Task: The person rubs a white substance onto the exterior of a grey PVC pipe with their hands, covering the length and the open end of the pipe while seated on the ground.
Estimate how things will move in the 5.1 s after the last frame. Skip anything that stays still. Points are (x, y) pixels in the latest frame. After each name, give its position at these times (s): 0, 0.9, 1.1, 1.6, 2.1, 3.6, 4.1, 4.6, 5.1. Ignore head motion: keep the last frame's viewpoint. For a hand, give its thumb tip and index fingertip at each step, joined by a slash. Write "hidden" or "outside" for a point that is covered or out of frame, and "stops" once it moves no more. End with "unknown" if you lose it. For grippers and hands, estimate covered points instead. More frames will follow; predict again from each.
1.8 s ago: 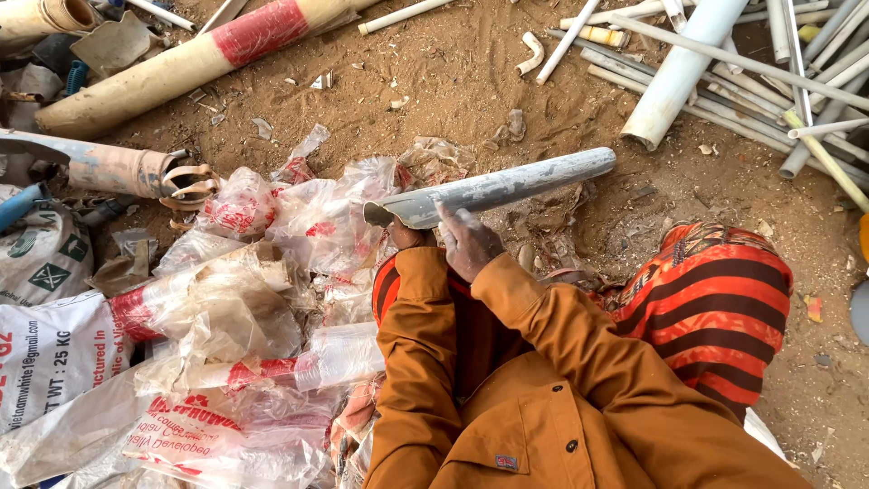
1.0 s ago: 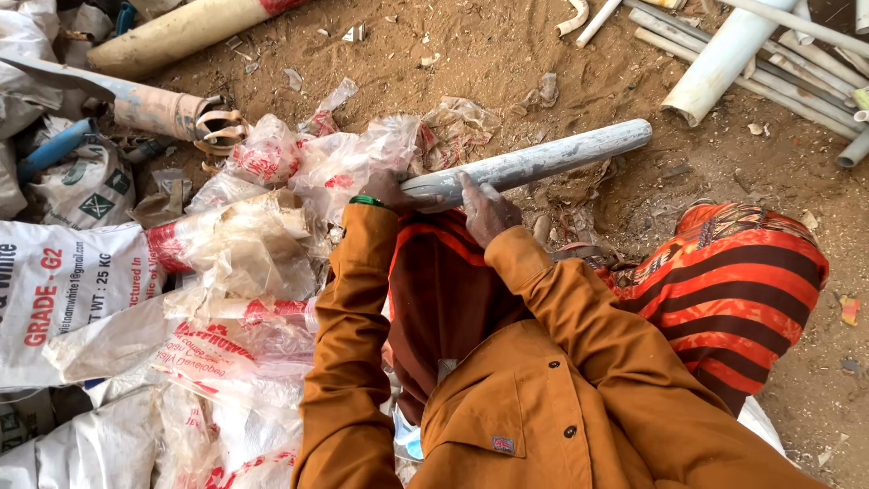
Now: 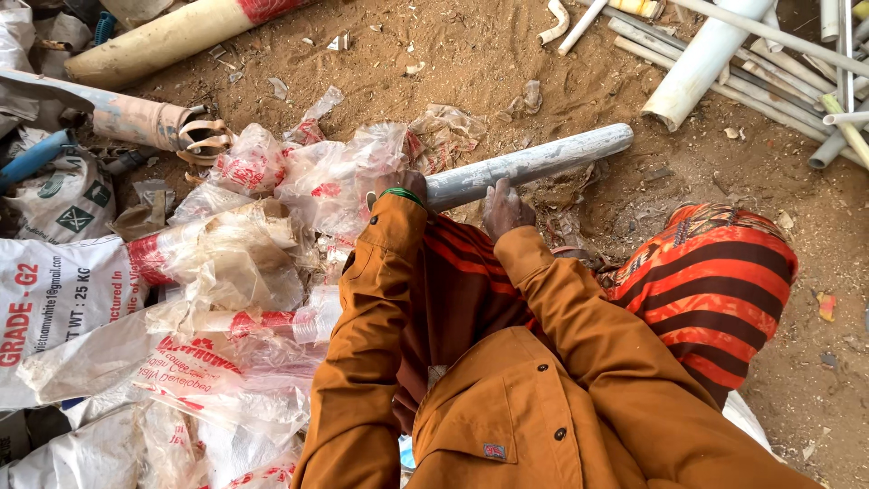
small metal scraper blade: (501, 186) hidden hidden (498, 170) hidden hidden hidden (511, 169) (548, 165)
right hand: (480, 190)/(490, 188) (485, 196)/(495, 195) (471, 196)/(476, 194) (474, 194)/(480, 193) (460, 203)/(467, 201) (476, 192)/(469, 205) (479, 186)/(476, 193) (508, 182)/(497, 194) (545, 163)/(544, 171)

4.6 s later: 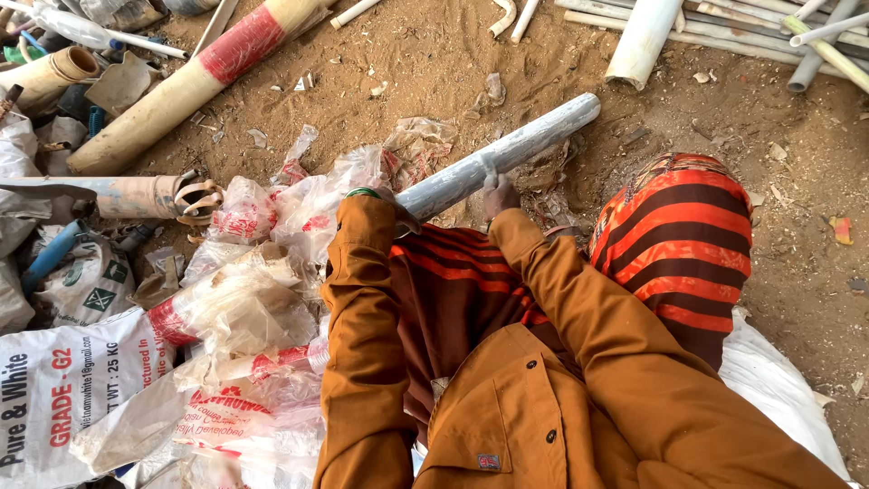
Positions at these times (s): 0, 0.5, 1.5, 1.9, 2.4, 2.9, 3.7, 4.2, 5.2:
grey PVC pipe with a broken end: (481, 166) (487, 158) (486, 169) (479, 173) (481, 173) (473, 183) (449, 143) (446, 119) (453, 136)
small metal scraper blade: (485, 164) (519, 153) (512, 151) (493, 160) (518, 158) (498, 162) (476, 123) (469, 133) hidden
left hand: (418, 225)/(390, 219) (420, 226)/(397, 216) (428, 236)/(408, 215) (448, 234)/(423, 220) (445, 224)/(420, 212) (442, 231)/(418, 225) (423, 145)/(418, 139) (425, 101)/(374, 115) (430, 128)/(409, 125)
right hand: (483, 177)/(476, 191) (514, 153)/(517, 160) (513, 148)/(510, 137) (502, 163)/(498, 152) (527, 163)/(509, 177) (500, 157)/(495, 164) (469, 170)/(476, 105) (463, 147)/(479, 112) (500, 128)/(508, 141)

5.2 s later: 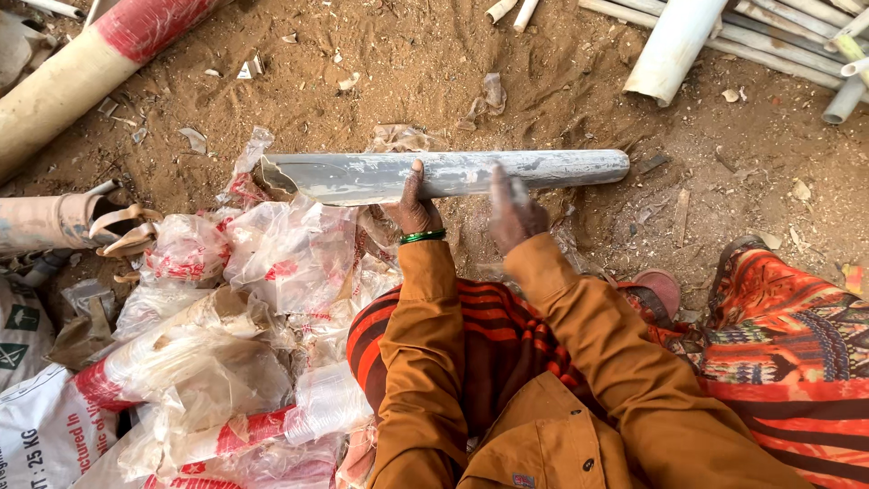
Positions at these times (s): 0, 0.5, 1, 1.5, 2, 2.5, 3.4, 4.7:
grey PVC pipe with a broken end: (445, 174) (448, 173) (463, 184) (469, 198) hidden hidden hidden hidden
left hand: (417, 169)/(388, 158) (419, 171)/(387, 161) (429, 195)/(397, 179) (416, 204)/(399, 193) unknown
right hand: (509, 178)/(512, 179) (515, 181)/(516, 165) (545, 187)/(553, 165) (542, 193)/(548, 172) (545, 189)/(555, 166) (541, 203)/(541, 192) (570, 187)/(571, 174) (567, 187)/(571, 205)

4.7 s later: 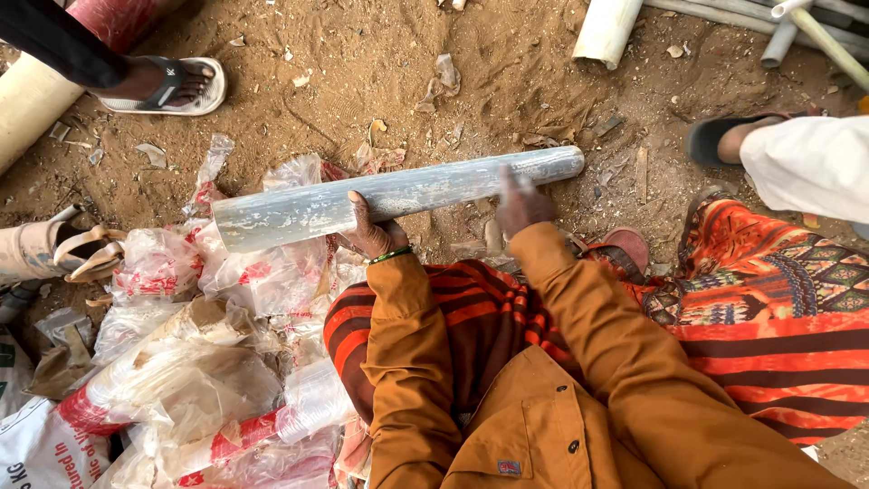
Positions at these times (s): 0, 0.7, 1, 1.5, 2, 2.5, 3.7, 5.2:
small metal scraper blade: hidden hidden hidden (464, 195) (471, 165) (491, 154) hidden hidden
right hand: (514, 168)/(522, 185) (482, 194)/(479, 171) (521, 169)/(526, 179) (463, 192)/(463, 161) (486, 178)/(488, 152) (491, 186)/(495, 154) (521, 164)/(517, 148) (438, 186)/(425, 160)

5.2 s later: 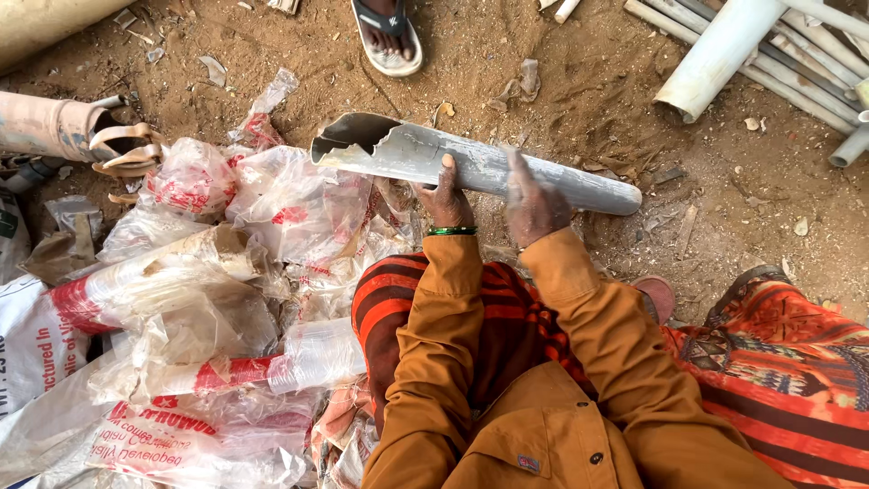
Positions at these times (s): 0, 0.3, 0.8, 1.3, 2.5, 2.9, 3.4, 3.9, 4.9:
small metal scraper blade: hidden hidden hidden hidden hidden (597, 202) hidden hidden (566, 198)
right hand: (513, 176)/(508, 148) (566, 186)/(568, 160) (559, 173)/(558, 157) (575, 181)/(574, 161) (505, 192)/(506, 166) (597, 180)/(603, 159) (612, 174)/(604, 173) (612, 181)/(607, 170) (567, 184)/(576, 164)

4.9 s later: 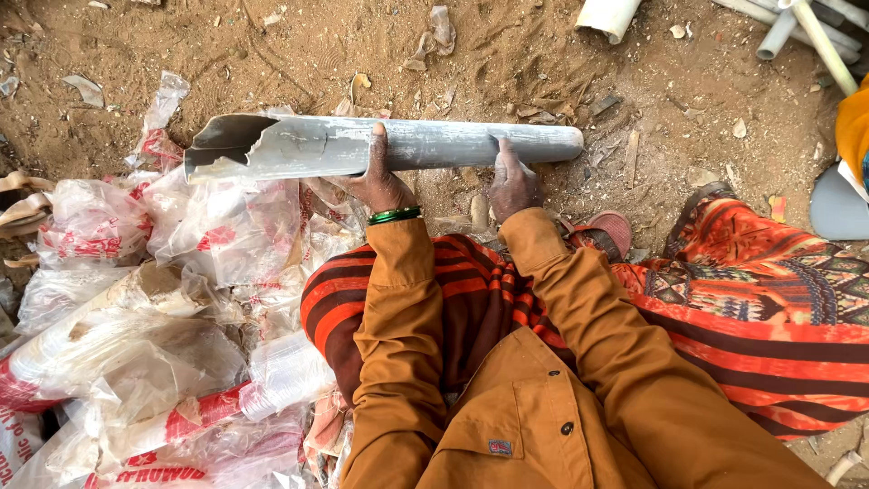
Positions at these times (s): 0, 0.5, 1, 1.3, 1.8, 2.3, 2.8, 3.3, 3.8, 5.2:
grey PVC pipe with a broken end: (386, 145) (381, 143) (382, 141) (385, 145) (388, 150) (386, 144) (384, 139) (365, 132) (359, 134) (372, 138)
small metal scraper blade: (498, 158) (499, 157) (512, 151) (519, 147) (530, 141) hidden hidden hidden hidden (487, 136)
left hand: (378, 130)/(327, 127) (387, 130)/(340, 125) (388, 124)/(341, 120) (375, 128)/(344, 123) (379, 132)/(343, 126) (377, 130)/(327, 126) (377, 133)/(331, 122) (372, 140)/(317, 105) (373, 136)/(328, 106) (368, 141)/(345, 127)
right hand: (496, 143)/(500, 119) (496, 138)/(499, 119) (503, 141)/(503, 134) (525, 138)/(506, 170) (534, 134)/(532, 141) (543, 134)/(530, 154) (555, 132)/(541, 162) (566, 136)/(558, 137) (551, 145)/(547, 133) (500, 151)/(491, 135)

